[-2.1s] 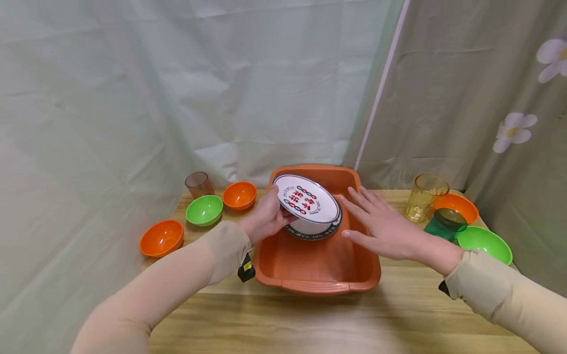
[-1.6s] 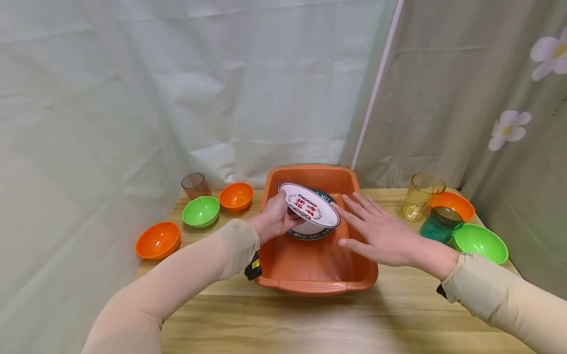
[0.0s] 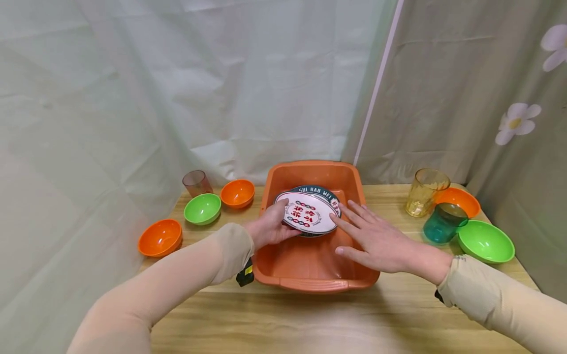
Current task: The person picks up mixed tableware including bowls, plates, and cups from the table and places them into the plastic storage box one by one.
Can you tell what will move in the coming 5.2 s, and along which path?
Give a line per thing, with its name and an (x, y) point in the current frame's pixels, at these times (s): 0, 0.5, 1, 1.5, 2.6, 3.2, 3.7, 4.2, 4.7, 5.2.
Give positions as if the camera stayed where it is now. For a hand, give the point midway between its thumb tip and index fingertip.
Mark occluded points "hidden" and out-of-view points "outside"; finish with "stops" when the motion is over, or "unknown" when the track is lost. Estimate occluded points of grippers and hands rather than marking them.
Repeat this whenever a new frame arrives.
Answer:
left hand: (283, 204) (286, 210) (283, 202) (287, 210) (281, 224) (265, 219) (213, 213) (178, 217) (151, 228) unknown
right hand: (325, 233) (324, 234) (327, 235) (336, 229) unknown

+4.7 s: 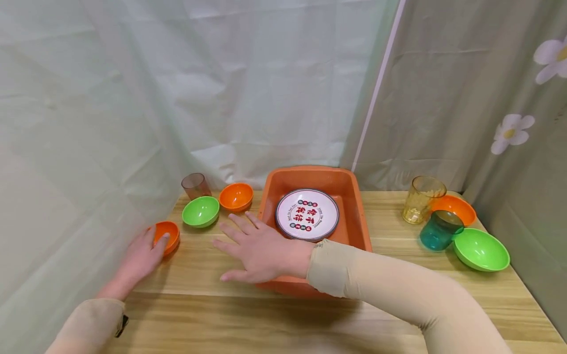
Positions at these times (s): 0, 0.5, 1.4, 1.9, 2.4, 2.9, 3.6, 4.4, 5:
small orange bowl: (166, 237) (166, 237) (161, 239) (163, 237) (164, 233) (164, 228) (167, 223) (200, 212) (247, 205)

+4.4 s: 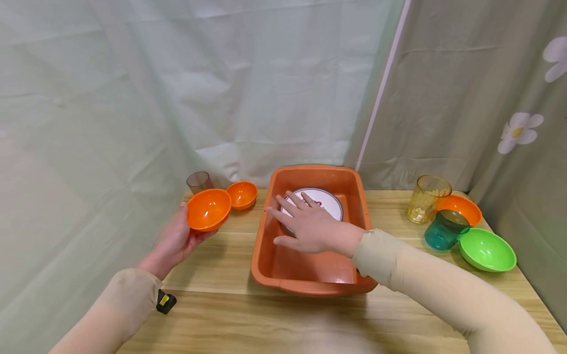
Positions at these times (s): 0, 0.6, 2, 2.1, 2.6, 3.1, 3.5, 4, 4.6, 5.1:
small orange bowl: (208, 210) (257, 203) (301, 205) (302, 206) (307, 207) (309, 210) (310, 207) (321, 196) (313, 186) (306, 197)
left hand: (183, 200) (234, 190) (279, 191) (280, 191) (286, 192) (289, 195) (287, 195) (283, 193) unknown
right hand: (261, 225) (304, 223) (315, 195) (312, 196) (310, 199) (312, 199) (313, 197) (323, 189) (318, 178) (309, 188)

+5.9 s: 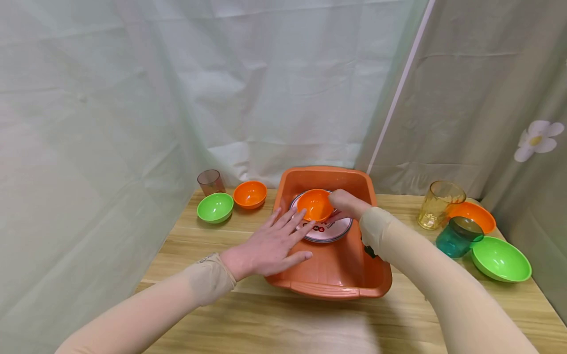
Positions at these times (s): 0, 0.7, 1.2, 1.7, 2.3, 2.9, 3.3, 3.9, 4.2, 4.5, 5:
small orange bowl: (315, 206) (318, 208) (332, 206) stops
right hand: (319, 201) (319, 201) (324, 192) (332, 197) (348, 224) (348, 233) (334, 229) (289, 222) (265, 221) (252, 221) unknown

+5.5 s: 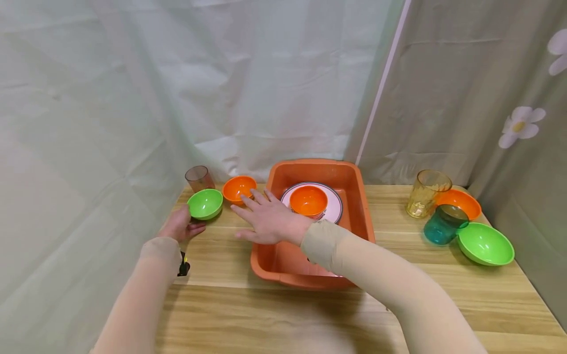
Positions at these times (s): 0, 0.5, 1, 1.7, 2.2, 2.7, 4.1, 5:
small green bowl: (205, 204) (205, 204) (205, 207) (197, 207) (202, 201) (222, 194) (290, 210) (301, 216)
left hand: (180, 209) (179, 209) (185, 206) (179, 201) (184, 193) (203, 184) (271, 198) (283, 204)

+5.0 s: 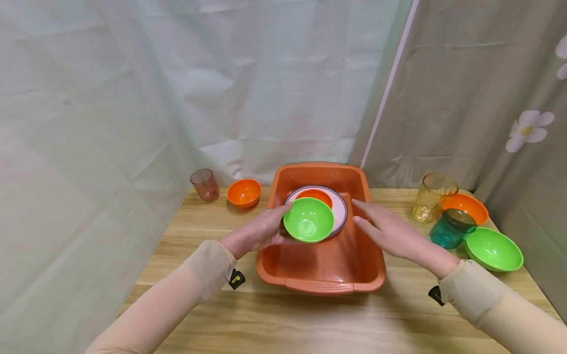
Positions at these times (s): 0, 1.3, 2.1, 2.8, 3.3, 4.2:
small green bowl: (308, 220) (319, 221) (317, 224) (320, 218) (324, 196) (314, 193)
right hand: (342, 210) (320, 209) (317, 211) (321, 204) (325, 183) (315, 180)

